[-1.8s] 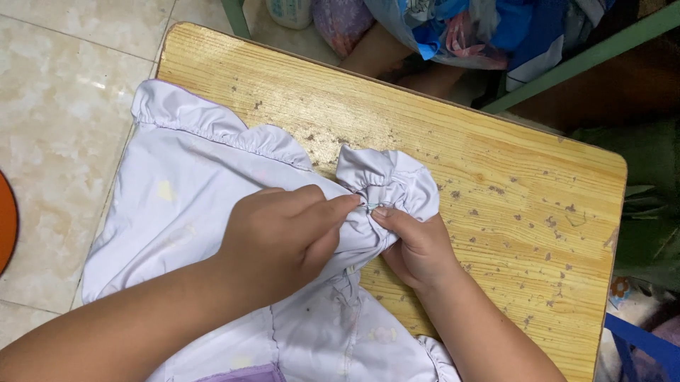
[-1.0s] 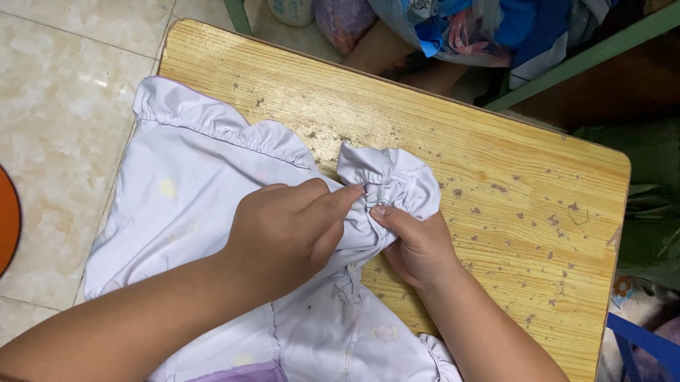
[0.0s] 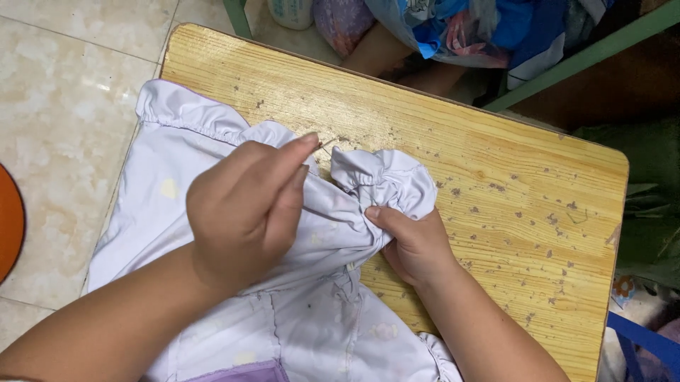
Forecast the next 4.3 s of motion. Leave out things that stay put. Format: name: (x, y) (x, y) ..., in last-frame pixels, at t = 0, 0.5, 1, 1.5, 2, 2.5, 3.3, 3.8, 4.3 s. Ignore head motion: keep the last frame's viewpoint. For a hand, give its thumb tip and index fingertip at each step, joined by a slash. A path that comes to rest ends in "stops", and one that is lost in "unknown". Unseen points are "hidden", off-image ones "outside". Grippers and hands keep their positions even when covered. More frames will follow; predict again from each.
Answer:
small seam ripper: (317, 147) (361, 199) (359, 197) (364, 194) (321, 162) (296, 134) (302, 197) (305, 234) (325, 193)
left hand: (292, 163)/(309, 141) (330, 205)/(353, 198) (334, 203)/(351, 193) (337, 203)/(358, 194) (315, 170)/(323, 155) (290, 143)/(296, 135) (302, 197)/(317, 194) (311, 240)/(318, 237) (318, 193)/(330, 199)
right hand: (367, 211)/(373, 166) (376, 208)/(371, 175) (373, 209)/(373, 176) (368, 213)/(367, 187) (414, 212)/(392, 215) (391, 217)/(378, 199) (358, 256)/(397, 238) (375, 266)/(365, 228) (364, 215)/(362, 200)

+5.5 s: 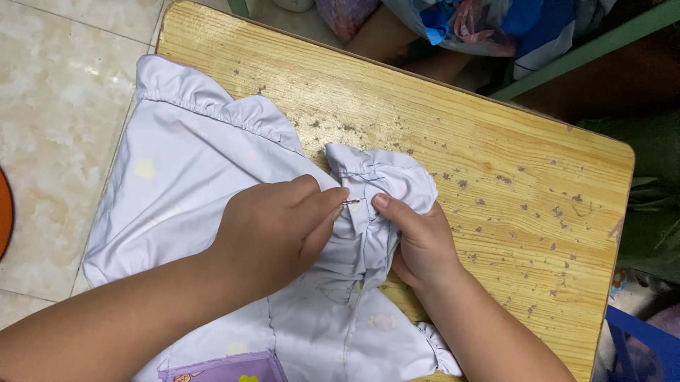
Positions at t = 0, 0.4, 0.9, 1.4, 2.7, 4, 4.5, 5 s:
small seam ripper: (347, 203) (348, 202) (319, 168) (347, 204) (344, 192) (347, 190) (353, 209) (353, 209)
left hand: (331, 207)/(339, 198) (331, 203)/(341, 198) (301, 175)/(318, 153) (329, 206)/(339, 200) (329, 197)/(347, 185) (321, 194)/(351, 186) (320, 215)/(345, 205) (320, 217)/(347, 208)

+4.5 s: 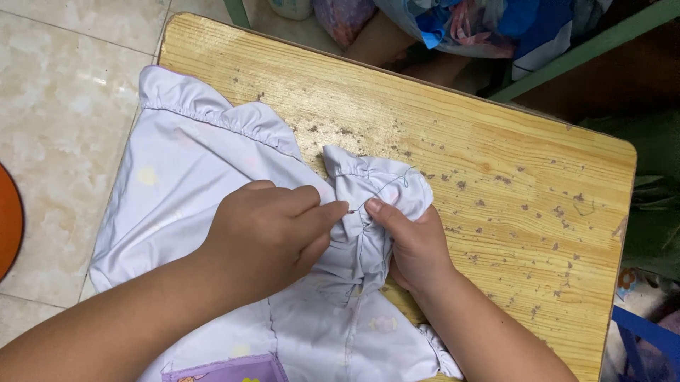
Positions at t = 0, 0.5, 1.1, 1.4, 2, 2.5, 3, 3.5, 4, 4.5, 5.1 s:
pale lavender ruffled garment: (303, 286) (302, 287) (303, 286) (304, 290) (302, 285) (305, 292) (306, 289) (300, 284) (293, 266) (304, 283) (304, 281)
small seam ripper: (348, 212) (350, 213) (346, 210) (349, 218) (352, 206) (351, 221) (349, 218) (351, 204) (241, 98) (354, 210) (354, 208)
left hand: (316, 219)/(341, 209) (317, 220)/(343, 211) (311, 220)/(338, 207) (318, 226)/(340, 215) (314, 211)/(344, 202) (321, 229)/(344, 216) (318, 225)/(342, 214) (326, 215)/(346, 204) (224, 111)/(243, 91) (332, 213)/(350, 207) (329, 210)/(349, 205)
right hand: (370, 204)/(368, 180) (369, 204)/(367, 180) (362, 218)/(362, 187) (365, 213)/(361, 184) (365, 212)/(363, 186) (367, 210)/(367, 182) (368, 209)/(367, 185) (367, 210)/(360, 180) (348, 225)/(362, 180) (364, 210)/(372, 174) (364, 210)/(373, 178)

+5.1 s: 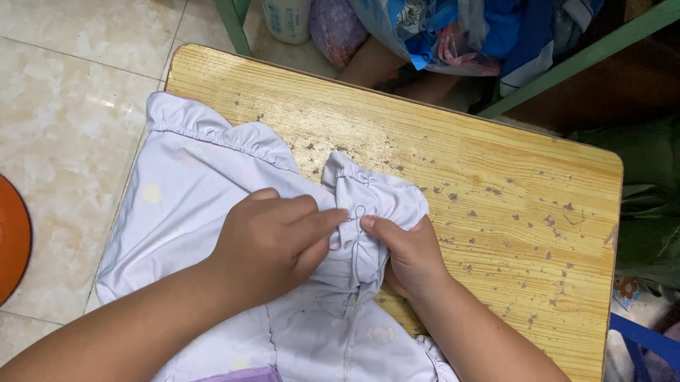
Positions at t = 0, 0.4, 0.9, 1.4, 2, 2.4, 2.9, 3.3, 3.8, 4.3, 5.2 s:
pale lavender ruffled garment: (303, 292) (302, 292) (303, 293) (303, 292) (296, 279) (304, 296) (302, 292) (294, 277) (303, 294) stops
small seam ripper: (347, 220) (348, 220) (343, 223) (346, 222) (275, 150) (347, 227) (349, 223) (261, 134) (344, 229) stops
left hand: (324, 222)/(343, 217) (326, 224)/(347, 217) (311, 227)/(336, 223) (319, 224)/(341, 219) (261, 167)/(271, 148) (316, 229)/(341, 225) (316, 225)/(344, 226) (252, 151)/(258, 128) (316, 231)/(338, 225) stops

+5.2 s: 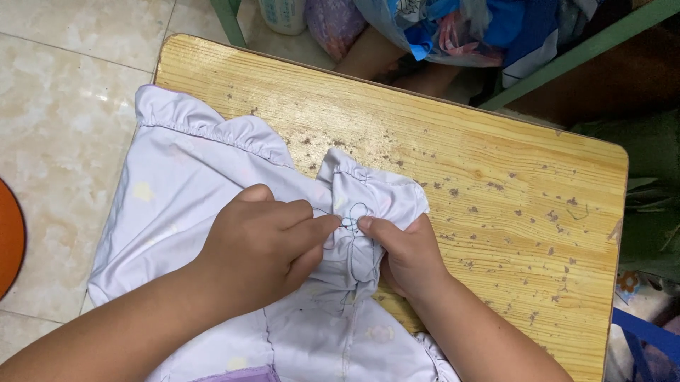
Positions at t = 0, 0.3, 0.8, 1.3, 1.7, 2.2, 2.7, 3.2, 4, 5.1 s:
pale lavender ruffled garment: (301, 292) (301, 292) (296, 283) (301, 294) (300, 294) (291, 278) (300, 292) (296, 284) (302, 296) (291, 275)
small seam ripper: (342, 226) (342, 226) (333, 213) (345, 231) (344, 229) (268, 146) (343, 228) (338, 217) (344, 231) (344, 230)
left hand: (313, 229)/(334, 224) (313, 229)/(336, 224) (305, 218)/(332, 208) (316, 234)/(338, 226) (317, 233)/(339, 225) (258, 160)/(270, 138) (314, 230)/(333, 226) (322, 220)/(340, 214) (317, 238)/(337, 227) (239, 160)/(251, 187)

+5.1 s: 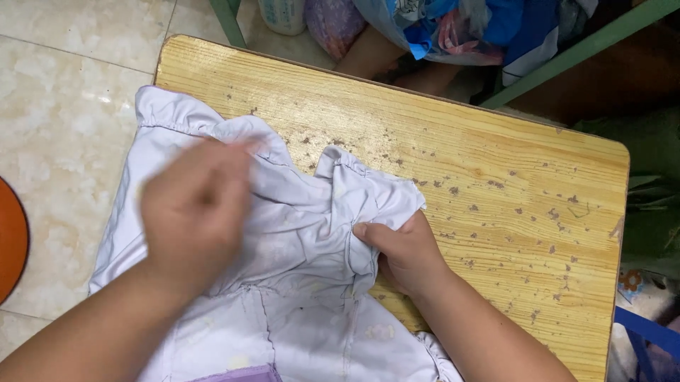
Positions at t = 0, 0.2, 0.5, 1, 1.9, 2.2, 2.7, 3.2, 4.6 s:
pale lavender ruffled garment: (291, 275) (300, 296) (300, 293) stops
left hand: (237, 160)/(249, 187) (312, 237)/(335, 226) (315, 231)/(334, 221) (313, 232)/(338, 222) (314, 236)/(334, 225) (315, 236)/(332, 225) (313, 232)/(337, 225) (301, 233)/(331, 226) (307, 233)/(330, 223)

